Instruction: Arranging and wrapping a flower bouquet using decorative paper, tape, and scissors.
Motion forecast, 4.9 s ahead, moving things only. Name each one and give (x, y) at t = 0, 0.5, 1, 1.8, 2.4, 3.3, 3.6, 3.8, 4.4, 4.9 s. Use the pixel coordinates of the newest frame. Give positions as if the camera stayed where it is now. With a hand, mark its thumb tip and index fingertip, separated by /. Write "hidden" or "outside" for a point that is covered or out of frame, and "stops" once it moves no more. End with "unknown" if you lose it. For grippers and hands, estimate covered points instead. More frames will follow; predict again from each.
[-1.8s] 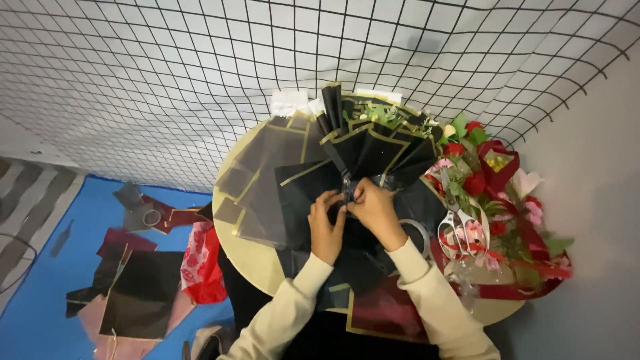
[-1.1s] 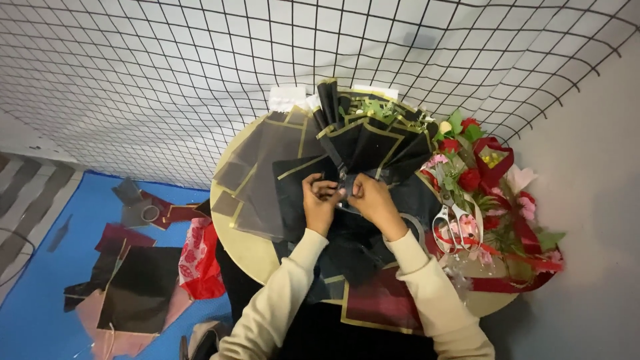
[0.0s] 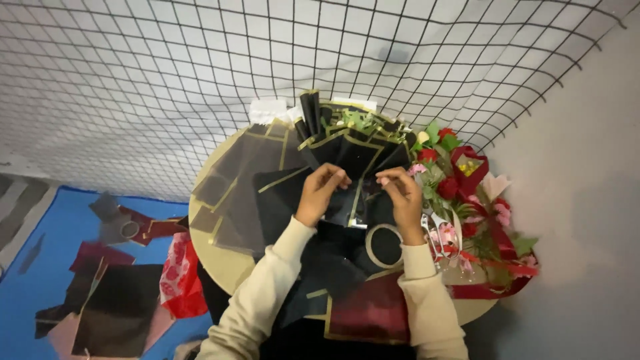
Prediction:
strip of clear tape: (364, 180) (366, 191) stops
left hand: (342, 171)/(347, 175) (364, 194)/(361, 190) (366, 198)/(364, 193) (365, 190)/(362, 183) (367, 193)/(367, 189) (356, 199)/(365, 189) (359, 200)/(366, 193) (358, 199)/(366, 194) (366, 196)/(367, 196) (357, 193)/(360, 193)
right hand: (382, 177)/(377, 175) (369, 189)/(368, 185) (365, 195)/(368, 193) (378, 186)/(374, 187) (387, 183)/(379, 182) (364, 196)/(376, 191) (365, 195)/(377, 192) (364, 197)/(378, 192) (372, 189)/(377, 189) (370, 189)/(373, 190)

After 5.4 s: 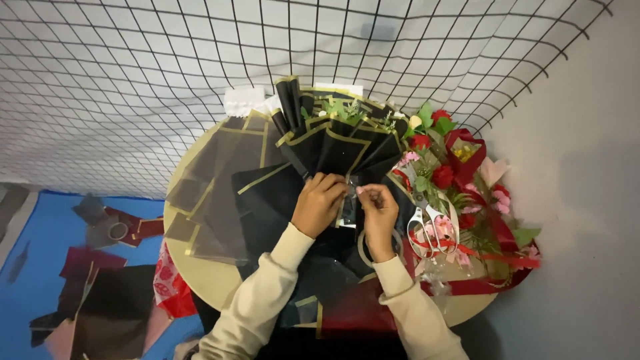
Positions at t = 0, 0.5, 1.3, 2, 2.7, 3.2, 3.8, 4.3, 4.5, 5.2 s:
bouquet wrapped in black gold-edged paper: (338, 148) (338, 148) (338, 148) (338, 148) (338, 148) (338, 148) (338, 148) (340, 152) (353, 150) (379, 144)
left hand: (344, 191)/(347, 193) (340, 193)/(345, 195) (338, 202)/(345, 195) (338, 200)/(342, 201) (340, 196)/(336, 195) (342, 199)/(336, 194) (342, 194)/(335, 197) (333, 180)/(297, 168) (333, 195)/(310, 164) (333, 203)/(299, 160)
right hand: (358, 187)/(362, 189) (356, 188)/(360, 189) (357, 189)/(362, 191) (359, 187)/(364, 186) (360, 191)/(363, 191) (351, 190)/(360, 193) (357, 193)/(363, 193) (360, 190)/(362, 199) (353, 196)/(370, 181) (379, 226)/(380, 213)

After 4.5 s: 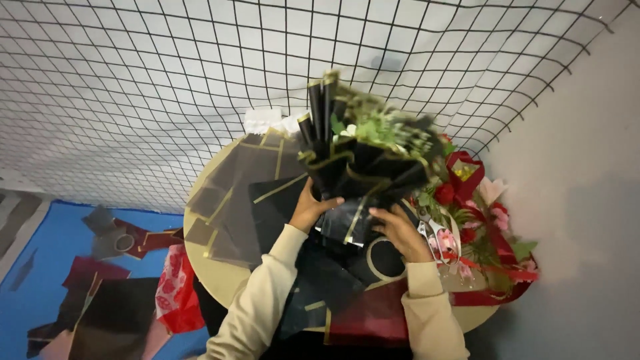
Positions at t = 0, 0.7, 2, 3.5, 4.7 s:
bouquet wrapped in black gold-edged paper: (364, 163) (386, 161) (395, 143) (385, 147) (361, 169)
left hand: (345, 203)/(324, 176) (345, 210)/(315, 171) (352, 217)/(363, 212) (369, 180)/(312, 146) (364, 205)/(369, 182)
right hand: (365, 204)/(378, 193) (384, 241)/(386, 229) (366, 218)/(381, 195) (390, 191)/(411, 175) (369, 199)/(371, 193)

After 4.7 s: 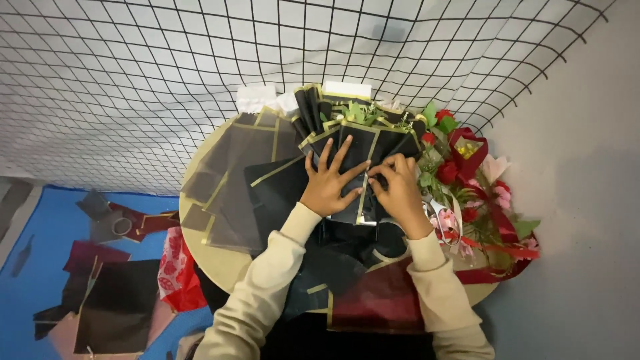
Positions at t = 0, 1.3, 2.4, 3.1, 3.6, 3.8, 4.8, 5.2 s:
right hand: (371, 182)/(372, 175) (370, 180)/(372, 179) (371, 167)/(371, 164) (374, 168)/(372, 164) (370, 166)/(370, 164) (371, 167)/(369, 164) (377, 156)/(379, 148) (378, 162)/(376, 166)

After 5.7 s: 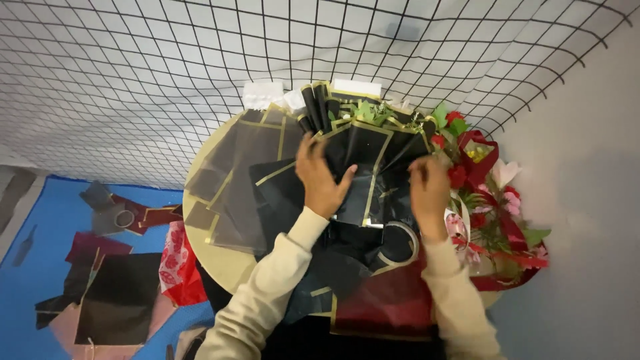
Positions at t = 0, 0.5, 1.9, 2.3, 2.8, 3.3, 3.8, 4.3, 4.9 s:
bouquet wrapped in black gold-edged paper: (368, 152) (371, 154) (396, 126) (407, 109) (394, 120) (400, 121) (388, 124) (376, 131) (382, 132)
left hand: (356, 166)/(327, 140) (366, 180)/(320, 162) (367, 201)/(365, 177) (360, 184)/(345, 148) (361, 172)/(347, 158) (361, 197)/(351, 156) (356, 192)/(348, 174) (350, 188)/(352, 175) (355, 189)/(353, 174)
right hand: (416, 170)/(412, 169) (374, 170)/(384, 177) (375, 205)/(391, 178) (371, 201)/(398, 161) (385, 176)/(411, 165) (401, 163)/(417, 164) (393, 206)/(401, 167) (407, 196)/(405, 167) (397, 190)/(414, 190)

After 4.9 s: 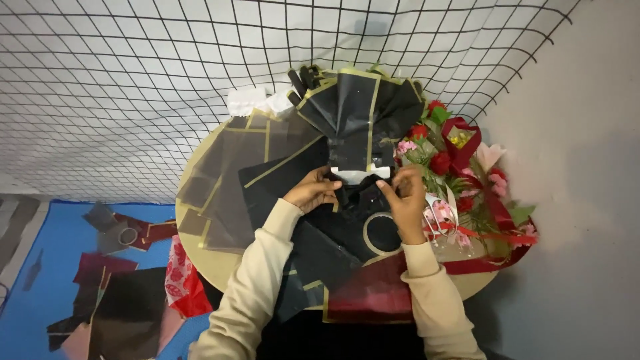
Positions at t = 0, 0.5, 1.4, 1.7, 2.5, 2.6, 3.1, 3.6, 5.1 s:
left hand: (340, 184)/(340, 170) (342, 177)/(335, 171) (349, 181)/(349, 179) (355, 176)/(350, 177) (356, 186)/(348, 184) (357, 187)/(347, 185) (359, 216)/(344, 197) (352, 195)/(356, 192) (346, 190)/(348, 189)
right hand: (380, 181)/(396, 179) (382, 196)/(375, 187) (388, 184)/(382, 185) (383, 183)/(380, 182) (375, 189)/(378, 187) (378, 188)/(378, 187) (375, 187)/(376, 188) (374, 186)/(378, 188) (367, 193)/(369, 195)

